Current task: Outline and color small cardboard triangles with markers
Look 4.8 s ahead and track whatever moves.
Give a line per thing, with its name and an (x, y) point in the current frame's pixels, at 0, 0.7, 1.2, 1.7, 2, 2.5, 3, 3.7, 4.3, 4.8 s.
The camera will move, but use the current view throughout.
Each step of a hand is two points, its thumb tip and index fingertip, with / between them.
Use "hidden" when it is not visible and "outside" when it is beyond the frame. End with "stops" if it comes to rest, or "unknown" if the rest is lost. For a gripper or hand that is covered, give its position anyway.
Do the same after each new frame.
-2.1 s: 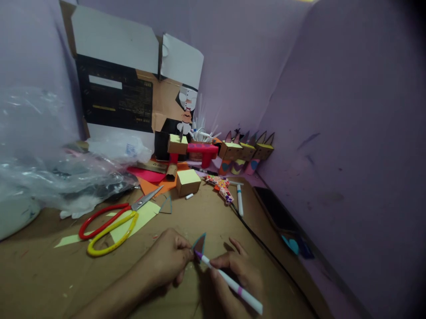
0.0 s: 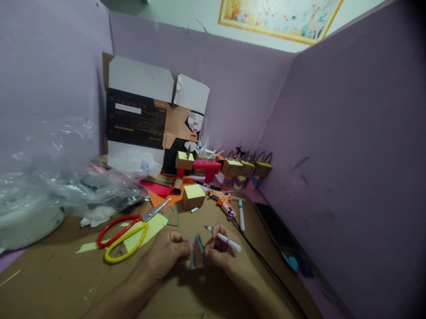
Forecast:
white marker with purple tip: (223, 238) (230, 267) (227, 266) (226, 270) (228, 271) (227, 268) (225, 271) (225, 273) (227, 277) (250, 261)
blue-outlined cardboard triangle: (197, 254) (192, 267) (192, 267) (192, 267) (192, 267) (192, 268) (191, 267) (192, 268) (193, 266) (197, 260)
left hand: (193, 249)/(191, 255) (185, 260)/(187, 266) (186, 258)/(187, 268) (184, 259)/(187, 267) (185, 259)/(187, 268) (185, 259)/(187, 268) (185, 260)/(188, 268) (185, 260)/(188, 268) (183, 259)/(188, 268) (191, 243)/(195, 242)
right hand: (205, 248)/(214, 239) (217, 259)/(216, 268) (214, 260)/(211, 266) (213, 264)/(211, 273) (215, 264)/(214, 276) (214, 263)/(213, 275) (210, 265)/(208, 274) (212, 264)/(209, 277) (212, 269)/(213, 285) (239, 247)/(230, 243)

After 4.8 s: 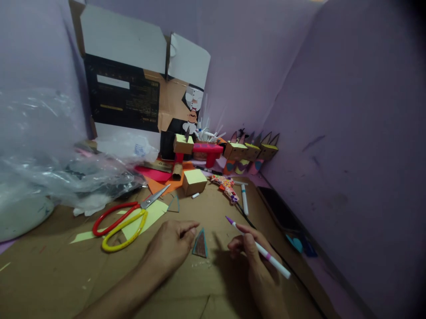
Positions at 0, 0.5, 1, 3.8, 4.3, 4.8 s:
white marker with purple tip: (258, 247) (268, 249) (248, 250) hidden (256, 260) (242, 252)
blue-outlined cardboard triangle: (174, 204) (174, 204) (174, 203) (209, 248) (204, 249) (204, 250)
left hand: (193, 229)/(197, 228) (161, 201)/(162, 202) (174, 206)/(174, 204) (204, 255)/(203, 263) (198, 259)/(196, 267) (197, 260)/(194, 267)
right hand: (246, 234)/(235, 229) (253, 232)/(246, 228) (231, 248)/(229, 234) unknown

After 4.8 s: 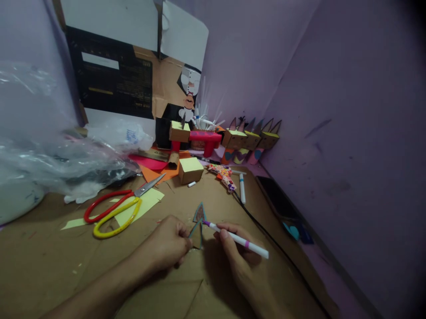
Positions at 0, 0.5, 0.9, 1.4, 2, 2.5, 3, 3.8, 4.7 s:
white marker with purple tip: (236, 238) (232, 238) (234, 239) (237, 239) (232, 242) (224, 236) (224, 239) (222, 241) (222, 235)
left hand: (190, 246)/(187, 253) (190, 246)/(188, 253) (189, 242)/(185, 256) (181, 229)/(180, 225) (194, 246)/(198, 224) (191, 248)/(197, 225) stops
right hand: (222, 232)/(215, 231) (219, 233)/(213, 230) (219, 233)/(213, 231) (222, 233)/(217, 231) (218, 237)/(212, 235) (210, 232)/(205, 232) (210, 234)/(205, 236) (208, 236)/(203, 239) (209, 234)/(205, 233)

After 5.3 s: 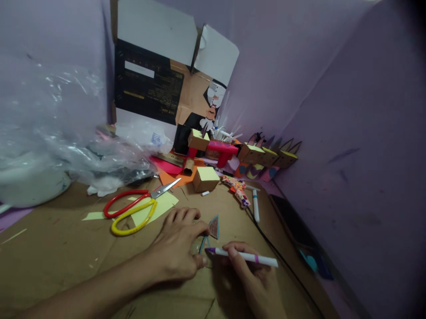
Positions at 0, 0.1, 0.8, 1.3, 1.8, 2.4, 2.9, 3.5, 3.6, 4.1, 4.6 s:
right hand: (228, 248)/(222, 251) (228, 248)/(222, 247) (235, 247)/(229, 246) (232, 240)/(232, 249) (230, 245)/(229, 252) (231, 245)/(230, 252) (230, 243)/(228, 249) (231, 245)/(229, 252) (230, 244)/(226, 249) (228, 248)/(226, 254) (230, 250)/(228, 259)

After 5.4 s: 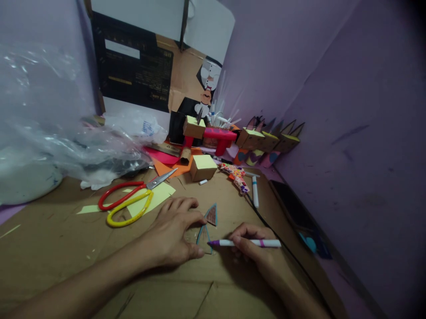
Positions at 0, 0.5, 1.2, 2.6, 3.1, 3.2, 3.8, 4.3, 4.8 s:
right hand: (230, 235)/(230, 244) (232, 231)/(231, 239) (229, 236)/(228, 243) (232, 239)/(222, 235) (232, 244)/(221, 244) (231, 241)/(219, 238) (234, 245)/(224, 246) (236, 245)/(227, 250) (235, 243)/(225, 245)

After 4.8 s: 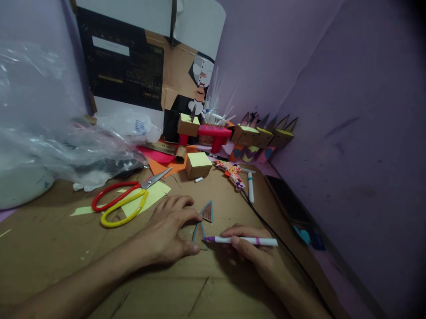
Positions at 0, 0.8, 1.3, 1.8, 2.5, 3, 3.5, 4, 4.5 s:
white marker with purple tip: (240, 240) (241, 242) (236, 242) (237, 227) (236, 237) (232, 234) (233, 237) (234, 242) (234, 240)
right hand: (229, 239)/(220, 241) (228, 240)/(220, 245) (226, 240)/(217, 241) (226, 226)/(219, 229) (223, 234)/(216, 239) (221, 233)/(213, 233) (222, 235)/(214, 237) (222, 238)/(214, 244) (221, 238)/(213, 239)

